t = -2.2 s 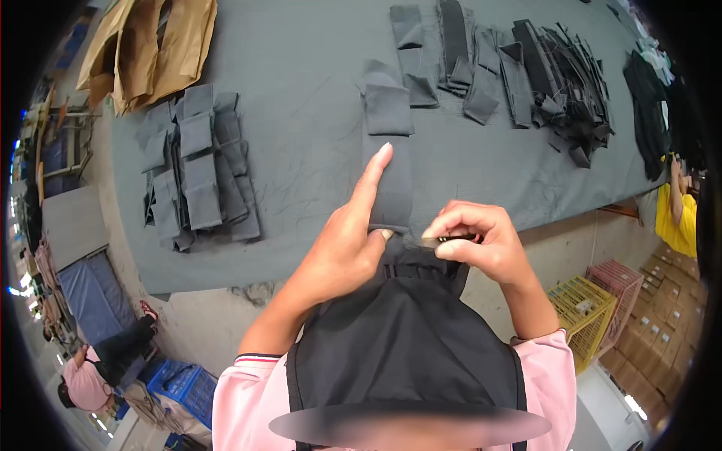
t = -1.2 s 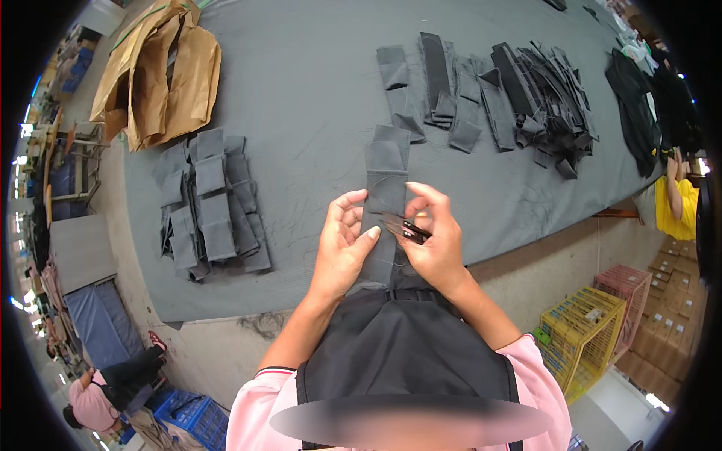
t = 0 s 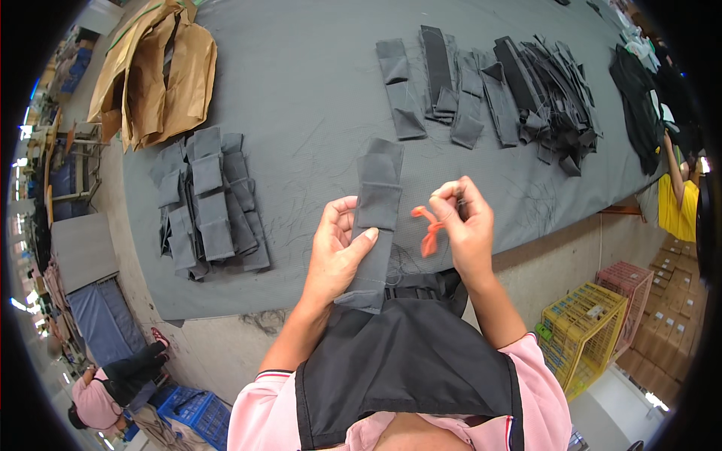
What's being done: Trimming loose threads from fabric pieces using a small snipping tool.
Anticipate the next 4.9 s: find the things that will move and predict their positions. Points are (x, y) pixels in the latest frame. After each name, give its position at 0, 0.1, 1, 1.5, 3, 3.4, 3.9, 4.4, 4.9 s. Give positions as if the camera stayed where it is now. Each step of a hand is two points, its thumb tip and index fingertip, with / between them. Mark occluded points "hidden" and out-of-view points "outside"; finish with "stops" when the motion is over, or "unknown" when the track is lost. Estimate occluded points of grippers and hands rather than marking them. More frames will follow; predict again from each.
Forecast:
gray fabric strip with loops: (376, 223) (376, 222) (391, 241) (361, 252) (374, 213) (361, 215) (373, 223) (376, 222) (374, 213)
black thread snips with orange cord: (459, 206) (447, 206) (411, 168) (423, 236) (413, 219) (431, 223) (403, 221) stops
left hand: (375, 228)/(359, 198) (376, 229)/(361, 198) (406, 250)/(378, 230) (373, 229)/(358, 220) (384, 229)/(367, 194) (365, 212)/(364, 211) (361, 217)/(367, 222) (369, 220)/(372, 226) (374, 222)/(369, 229)
right hand: (432, 199)/(438, 200) (427, 210)/(438, 194) (389, 173)/(388, 182) (405, 242)/(417, 220) (386, 228)/(393, 224) (418, 224)/(429, 206) (401, 231)/(410, 211) stops

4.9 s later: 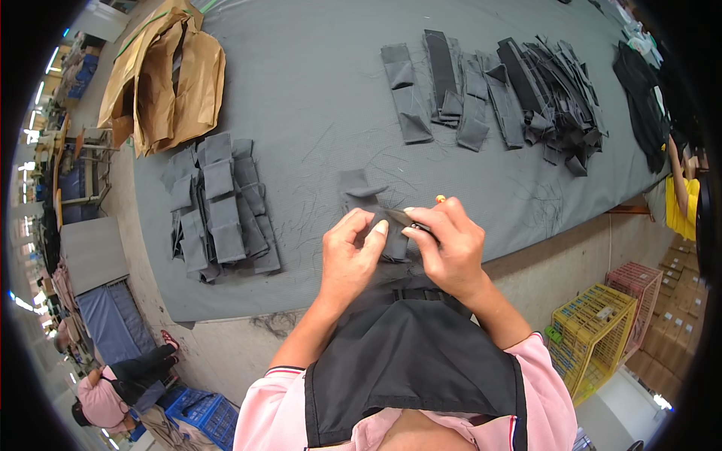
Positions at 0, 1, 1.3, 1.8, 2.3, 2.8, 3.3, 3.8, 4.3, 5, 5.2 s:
gray fabric strip with loops: (381, 216) (367, 217) (369, 218) (371, 219) (378, 227) (378, 224) (374, 227) (381, 230) (384, 233) (383, 228) (383, 226)
black thread snips with orange cord: (410, 221) (432, 234) (414, 240) (413, 239) (422, 242) (416, 242) (418, 243) (399, 250) (398, 254) (418, 245) (416, 245)
left hand: (382, 225)/(377, 232) (358, 200)/(367, 196) (357, 198)/(368, 196) (359, 201)/(370, 199) (366, 203)/(371, 206) (368, 213)/(361, 219) (364, 202)/(366, 208) (376, 205)/(383, 208) (378, 214)/(388, 208) (377, 211)/(356, 237) (372, 212)/(355, 235)
right hand: (409, 230)/(413, 213) (414, 231)/(425, 216) (405, 247)/(409, 231) (404, 242)/(411, 227) (413, 248)/(417, 233) (415, 247)/(421, 234) (416, 246)/(420, 231) (405, 258)/(407, 243) (400, 262)/(406, 249) (416, 251)/(424, 235) (414, 252)/(423, 236)

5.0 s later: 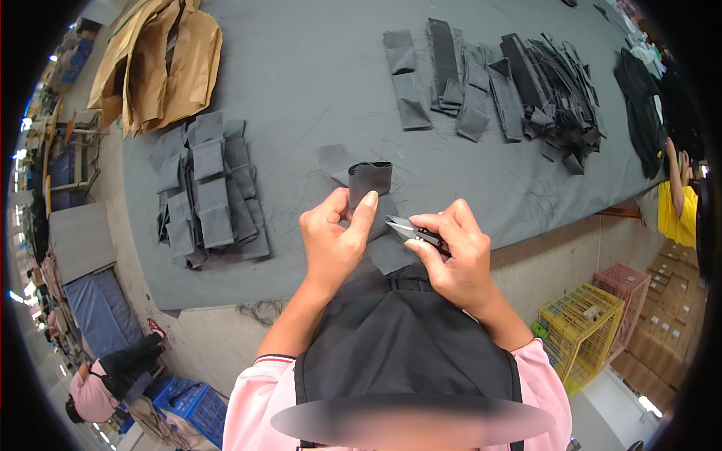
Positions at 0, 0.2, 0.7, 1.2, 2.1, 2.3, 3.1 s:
gray fabric strip with loops: (379, 214) (379, 212) (377, 216) (328, 202) (213, 186) stops
gray fabric strip with loops: (405, 79) (405, 79) (405, 79) (405, 79) (371, 142) (381, 172) (379, 220)
black thread snips with orange cord: (415, 232) (413, 233) (417, 235) (457, 177) (398, 143) (432, 179) (411, 178)
left hand: (373, 196)/(350, 223) (368, 197)/(350, 221) (367, 197)/(357, 217) (279, 186)/(295, 190) (361, 151)/(333, 133) (400, 168)/(369, 146) (364, 204)/(367, 203)
right hand: (413, 239)/(422, 222) (410, 240)/(421, 224) (413, 240)/(421, 223) (436, 177)/(424, 182) (382, 160)/(387, 148) (404, 190)/(403, 182) (404, 199)/(393, 192)

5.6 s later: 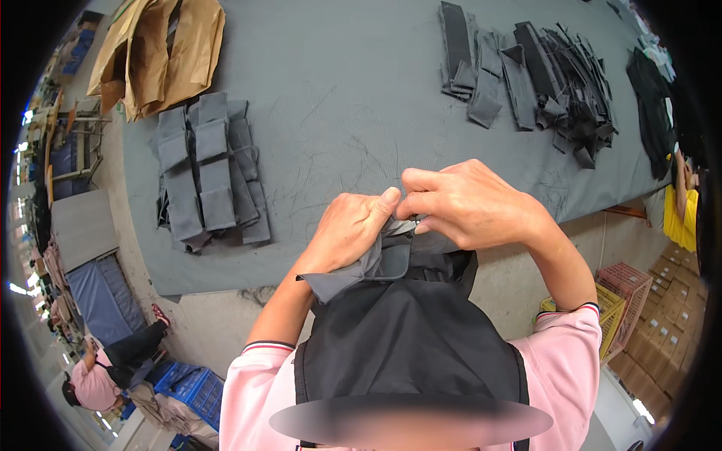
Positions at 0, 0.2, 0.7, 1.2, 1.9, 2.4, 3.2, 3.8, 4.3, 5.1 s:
gray fabric strip with loops: (378, 254) (379, 254) (375, 249) (383, 242) (386, 240) (386, 239) (382, 231) (386, 237) (373, 252) (374, 252)
black thread snips with orange cord: (411, 224) (414, 224) (397, 226) (433, 218) (417, 221) (407, 222) (429, 234) (447, 225) (413, 236) (420, 228)
left hand: (395, 188)/(371, 226) (399, 190)/(371, 230) (384, 177)/(366, 222) (384, 173)/(373, 213) (376, 168)/(368, 206) (376, 169)/(367, 206) (379, 174)/(376, 193) (397, 185)/(378, 216) (408, 206)/(395, 232) (412, 209)/(396, 232)
right hand: (425, 228)/(420, 213) (431, 229)/(420, 213) (399, 231)/(396, 218) (410, 218)/(411, 211) (418, 232)/(425, 206) (420, 234)/(418, 212) (409, 244)/(410, 205) (422, 240)/(424, 214) (432, 242)/(419, 223) (437, 237)/(428, 222)

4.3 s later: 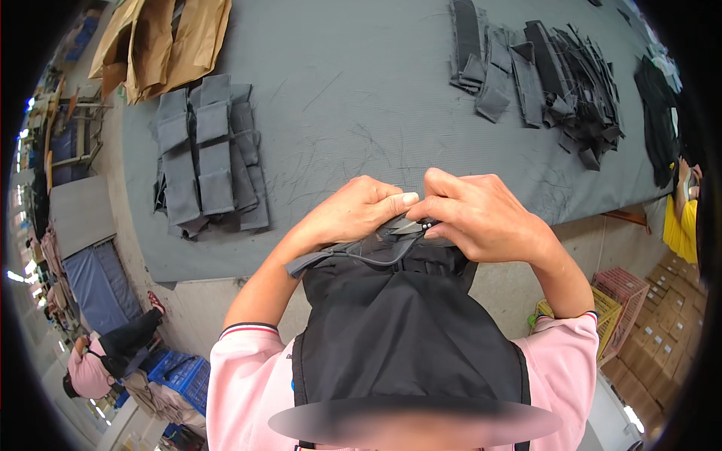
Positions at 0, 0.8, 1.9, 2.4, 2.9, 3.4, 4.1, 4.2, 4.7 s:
gray fabric strip with loops: (375, 242) (376, 242) (379, 170) (373, 164) (374, 162) (371, 160) (362, 141) (362, 144) (364, 152)
black thread snips with orange cord: (417, 227) (425, 219) (444, 203) (414, 203) (408, 198) (421, 200) (415, 207) (417, 212) (396, 223)
left hand: (414, 196)/(398, 222) (417, 199)/(399, 223) (392, 206)/(369, 156) (391, 197)/(357, 151) (390, 197)/(359, 153) (387, 195)/(356, 149) (341, 143)/(391, 139) (328, 137)/(384, 132) (324, 139)/(383, 135)
right hand: (437, 234)/(424, 213) (441, 229)/(434, 213) (423, 208)/(432, 184) (419, 213)/(422, 191) (418, 212)/(419, 191) (418, 203)/(423, 186) (401, 213)/(415, 191) (406, 219)/(419, 198) (396, 234)/(405, 216)

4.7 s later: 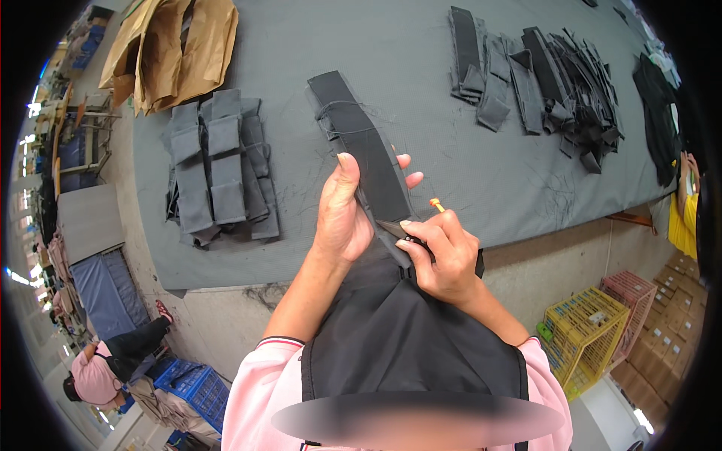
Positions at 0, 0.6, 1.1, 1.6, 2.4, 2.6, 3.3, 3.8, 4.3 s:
gray fabric strip with loops: (370, 163) (369, 156) (372, 157) (368, 165) (363, 178) (374, 181) (385, 188) (391, 190) (388, 179)
black thread snips with orange cord: (402, 231) (409, 210) (410, 216) (405, 229) (415, 214) (406, 221) (392, 228) (402, 229) (404, 226)
left hand: (332, 152)/(387, 148) (344, 162)/(389, 148) (347, 163)/(389, 151) (343, 162)/(377, 154) (366, 178)/(395, 177) (379, 185)/(414, 181) (372, 172)/(401, 181) (383, 176)/(417, 189) (373, 173)/(396, 190)
right hand: (402, 242)/(410, 224) (405, 216)/(413, 199) (408, 222)/(415, 206) (408, 233)/(415, 216) (411, 217)/(415, 203) (403, 226)/(410, 211) (396, 236)/(400, 219) (400, 235)/(407, 218) (389, 232)/(405, 197)

